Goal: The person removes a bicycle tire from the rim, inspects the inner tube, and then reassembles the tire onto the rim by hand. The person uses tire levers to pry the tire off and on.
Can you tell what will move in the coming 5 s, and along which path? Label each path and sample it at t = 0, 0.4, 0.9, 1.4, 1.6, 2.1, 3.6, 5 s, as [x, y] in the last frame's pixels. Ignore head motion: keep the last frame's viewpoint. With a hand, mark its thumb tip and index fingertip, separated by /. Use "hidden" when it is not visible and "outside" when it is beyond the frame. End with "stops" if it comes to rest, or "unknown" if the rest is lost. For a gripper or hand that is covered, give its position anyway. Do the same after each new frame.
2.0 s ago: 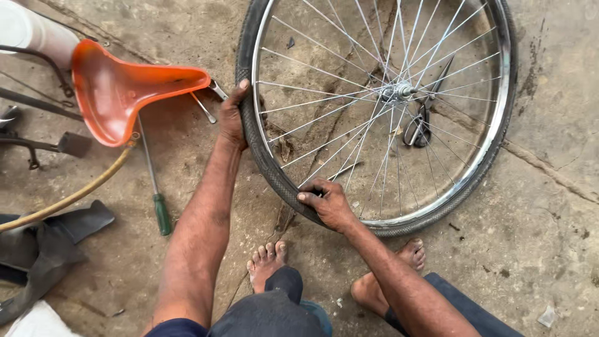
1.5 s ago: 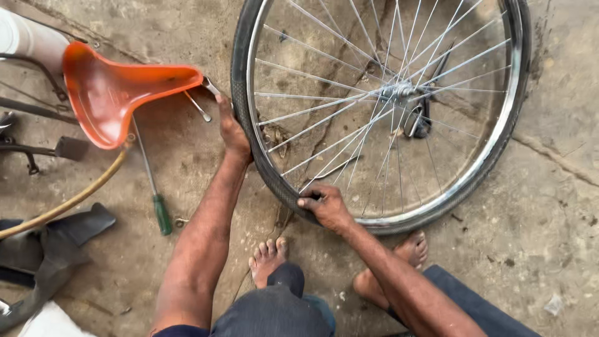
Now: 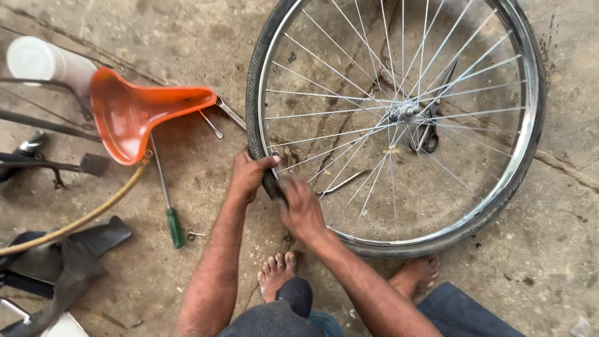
spoked bicycle wheel with black tire: [397, 110] [395, 113] [394, 109] [396, 108] [390, 106] [392, 107] [383, 105] [392, 115]
metal tire lever: [343, 183] [343, 183] [343, 183] [343, 183] [343, 183] [343, 183] hidden [292, 166]
left hand: [281, 156]/[272, 145] [280, 140]/[255, 138] [287, 162]/[283, 152] [284, 158]/[275, 164] [288, 171]/[281, 180] [286, 164]/[283, 156] [279, 144]/[266, 142] [250, 91]/[256, 121]
right hand: [279, 202]/[282, 182] [310, 214]/[312, 207] [286, 199]/[285, 166] [289, 206]/[289, 189] [288, 201]/[294, 181] [284, 204]/[279, 187] [309, 256]/[310, 242] [302, 180]/[294, 186]

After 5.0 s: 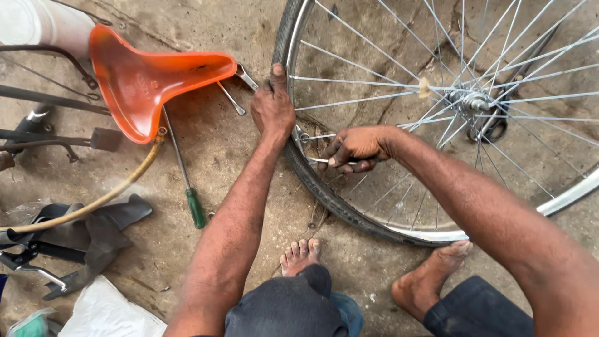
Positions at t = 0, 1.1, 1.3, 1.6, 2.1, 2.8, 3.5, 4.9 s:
spoked bicycle wheel with black tire: [457, 99] [462, 101] [460, 101] [456, 100] [454, 99] [488, 97] outside outside
metal tire lever: [326, 161] [298, 178] [320, 191] [334, 186] [331, 186] [330, 208] hidden hidden
left hand: [278, 60]/[283, 94] [279, 91]/[285, 103] [279, 93]/[281, 104] [278, 98]/[273, 97] [281, 99]/[279, 98] [316, 17]/[319, 68] [543, 295]/[398, 144] outside/[464, 115]
right hand: [332, 166]/[322, 170] [293, 186]/[293, 181] [333, 197]/[327, 186] [349, 192]/[344, 194] [345, 197]/[337, 203] [316, 188]/[313, 188] [351, 186]/[354, 172] [253, 143]/[247, 130]

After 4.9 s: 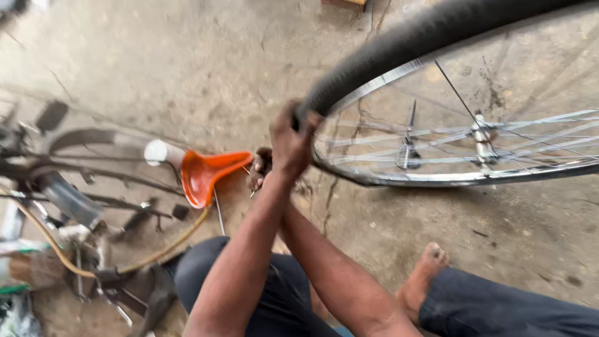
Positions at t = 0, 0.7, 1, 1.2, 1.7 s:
spoked bicycle wheel with black tire: [479, 117] [482, 126] [485, 126] [491, 122] [499, 121]
metal tire lever: hidden [330, 169] [323, 173] [321, 178] [318, 188]
left hand: [314, 111]/[309, 116] [315, 120]/[311, 122] [313, 119]/[312, 125] [330, 113]/[327, 122] [320, 129]/[321, 130]
right hand: [255, 174]/[253, 173] [343, 177]/[338, 176] [330, 186]/[325, 185] [290, 186]/[284, 184] [321, 191]/[324, 194]

